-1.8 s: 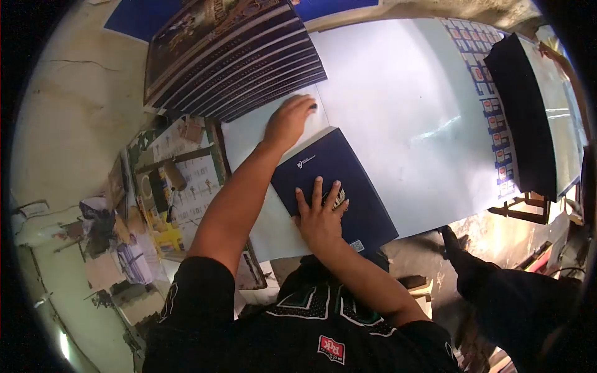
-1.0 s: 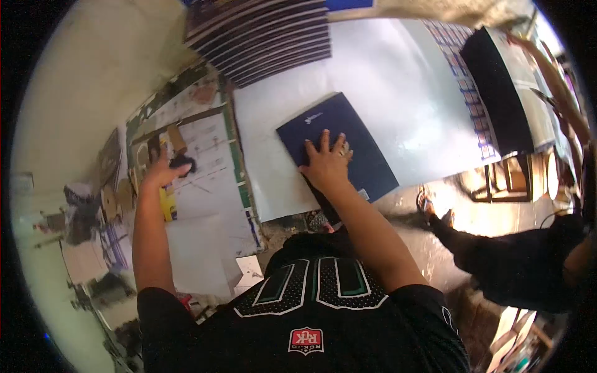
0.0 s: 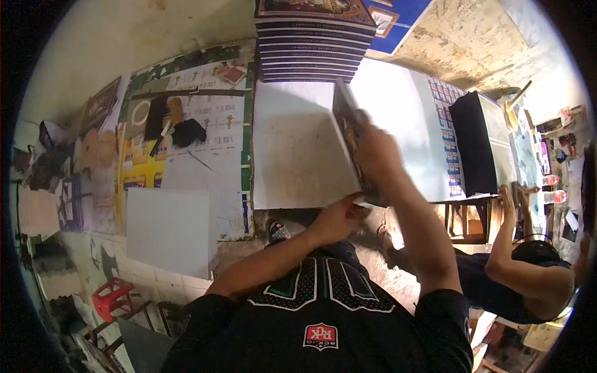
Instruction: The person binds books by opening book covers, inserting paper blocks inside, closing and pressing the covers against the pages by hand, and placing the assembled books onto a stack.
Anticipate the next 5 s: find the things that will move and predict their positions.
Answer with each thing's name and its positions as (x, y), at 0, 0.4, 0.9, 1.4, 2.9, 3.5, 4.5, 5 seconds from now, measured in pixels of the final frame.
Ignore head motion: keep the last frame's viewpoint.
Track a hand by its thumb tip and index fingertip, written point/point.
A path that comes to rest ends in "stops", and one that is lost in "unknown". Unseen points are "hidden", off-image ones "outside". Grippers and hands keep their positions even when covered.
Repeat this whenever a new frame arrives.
navy Dravatala hardcover book: (354, 145) (336, 149) (332, 154) (339, 138) (325, 146) (345, 171) (305, 156) (299, 146)
left hand: (363, 212)/(364, 198) (276, 150)/(284, 148) (272, 144)/(278, 144) (269, 132)/(265, 118) (333, 229)/(327, 199) (166, 188)/(171, 166) (262, 110)/(261, 102) (219, 92)/(196, 83)
right hand: (364, 136)/(362, 110) (384, 157)/(392, 129) (379, 175)/(395, 143) (385, 177)/(391, 161) (375, 186)/(371, 171) (418, 204)/(429, 182) (363, 177)/(352, 146) (356, 157)/(359, 129)

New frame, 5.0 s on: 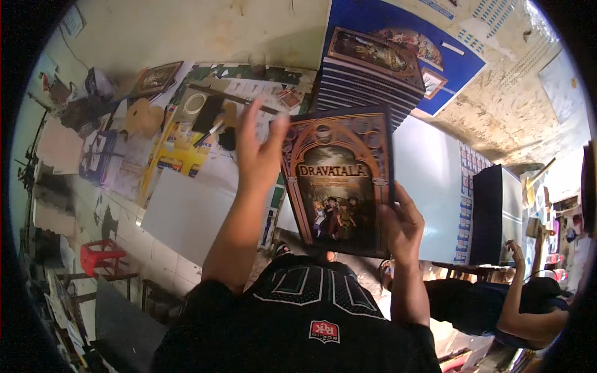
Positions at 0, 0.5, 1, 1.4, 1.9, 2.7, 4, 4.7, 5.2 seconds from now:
navy Dravatala hardcover book: (340, 185) (336, 185) (370, 111) (374, 61) stops
black cloth: (229, 139) (229, 139) (229, 139) (229, 139) (229, 139) (235, 136) (284, 61) (249, 105) (227, 138)
navy Dravatala book cover: hidden hidden hidden hidden (432, 155) (432, 155) (432, 155) (432, 155) (438, 198)
left hand: (290, 120)/(270, 104) (288, 195)/(293, 192) (285, 160)/(291, 159) (278, 198)/(280, 197) (288, 187)/(289, 185) (247, 137)/(228, 131) (276, 62)/(270, 65) (227, 117)/(210, 126) (252, 136)/(222, 133)
right hand: (382, 206)/(391, 183) (377, 205)/(386, 182) (412, 97)/(406, 76) (389, 31)/(382, 24) (388, 77)/(370, 47) (376, 62)/(374, 53) (375, 67)/(378, 52) (375, 57)/(376, 49) (464, 181)/(466, 181)

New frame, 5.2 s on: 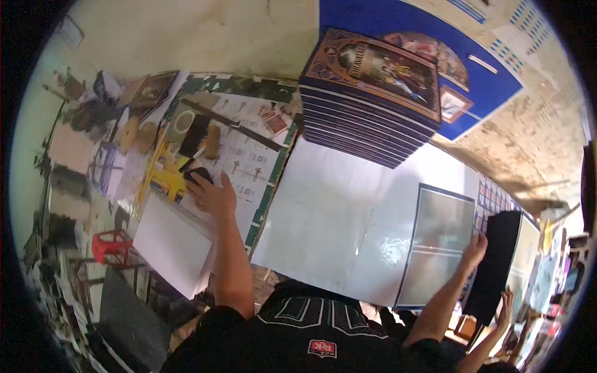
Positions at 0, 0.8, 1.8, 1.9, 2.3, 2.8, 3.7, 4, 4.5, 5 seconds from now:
navy Dravatala book cover: (438, 248) (432, 252) (335, 272) (333, 271) (341, 262) (344, 206) (341, 204) (341, 195) stops
left hand: (225, 171)/(194, 169) (400, 227)/(398, 233) (276, 239)/(272, 240) (272, 239)/(268, 240) (284, 229)/(280, 227) (301, 177)/(298, 167) (294, 181)/(283, 163) (300, 167)/(291, 149) (198, 245)/(196, 236) (113, 316)/(110, 301)
right hand: (474, 230)/(477, 229) (475, 229)/(473, 234) (407, 265)/(409, 262) (404, 265)/(404, 260) (417, 256)/(409, 243) (396, 209)/(403, 201) (394, 211)/(402, 203) (392, 197)/(400, 189) (375, 202)/(378, 202) (204, 288)/(179, 275)

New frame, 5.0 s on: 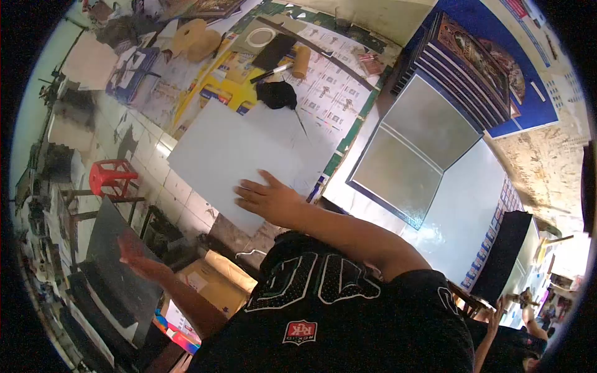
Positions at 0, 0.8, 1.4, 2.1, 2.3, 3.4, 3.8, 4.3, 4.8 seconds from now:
white paper block: (229, 159) (412, 183) (408, 174) (408, 173) (407, 174) (401, 177) (392, 178) stops
left hand: (123, 256)/(119, 233) (354, 147)/(353, 139) (375, 146)/(369, 139) (375, 146)/(366, 134) (373, 146)/(363, 135) (376, 145)/(368, 126) (369, 145)/(368, 121) (372, 146)/(368, 122) (371, 144)/(369, 126)
right hand: (264, 218)/(238, 198) (450, 204)/(462, 201) (440, 193)/(438, 191) (439, 192)/(438, 192) (438, 192)/(436, 192) (442, 191)/(441, 190) (440, 194)/(442, 191) (436, 194)/(438, 192) (436, 190)/(437, 189)

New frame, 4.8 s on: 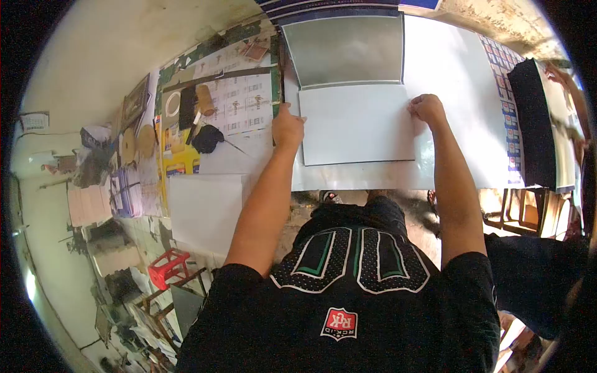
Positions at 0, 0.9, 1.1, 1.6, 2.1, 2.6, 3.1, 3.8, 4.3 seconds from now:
navy Dravatala book cover: (351, 82) (351, 82) (351, 82) (354, 77) (395, 107) (401, 107) (399, 112) (398, 109) (365, 145)
white paper block: (357, 125) (364, 123) (363, 121) (358, 119) (363, 138) (369, 142) (369, 144) (366, 144) hidden
left hand: (302, 116)/(288, 103) (299, 120)/(285, 110) (298, 120)/(285, 111) (366, 159)/(355, 138) (347, 174)/(348, 154) (345, 177)/(350, 159) (344, 177)/(348, 162) (344, 179)/(340, 156) (338, 178)/(317, 157)
right hand: (409, 105)/(411, 103) (415, 107)/(414, 103) (415, 105)/(413, 102) (397, 36)/(398, 31) (461, 111)/(464, 106) (486, 60)/(448, 64) (443, 71)/(425, 84) (413, 94)/(393, 90) (336, 175)/(337, 137)

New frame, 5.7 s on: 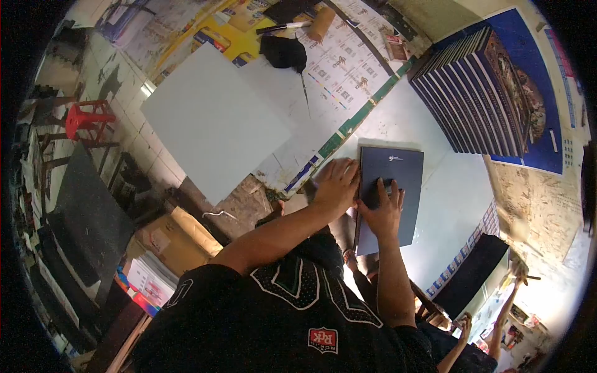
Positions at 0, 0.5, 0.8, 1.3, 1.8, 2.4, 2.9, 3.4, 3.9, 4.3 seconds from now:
black cloth: (284, 52) (284, 52) (284, 52) (284, 52) (284, 52) (284, 52) (284, 52) (288, 47) (371, 79) (470, 102)
navy Dravatala book cover: (390, 198) (389, 198) (387, 199) (392, 201) (394, 230) (428, 236) (459, 242) (436, 177) (448, 163) (449, 156)
left hand: (354, 201)/(358, 171) (354, 202)/(358, 170) (347, 224)/(346, 206) (368, 241)/(361, 232) (357, 178)/(362, 168) (394, 185)/(386, 108) (487, 230)/(504, 203) (324, 33)/(280, 22) (388, 65)/(379, 79) (536, 61)/(525, 94)
right hand: (359, 201)/(382, 178) (361, 199)/(380, 178) (366, 195)/(383, 178) (367, 205)/(383, 187) (423, 275)/(438, 261) (445, 278)/(463, 277) (459, 249)/(475, 244) (468, 208)/(483, 189) (469, 197)/(477, 181) (466, 189)/(476, 170)

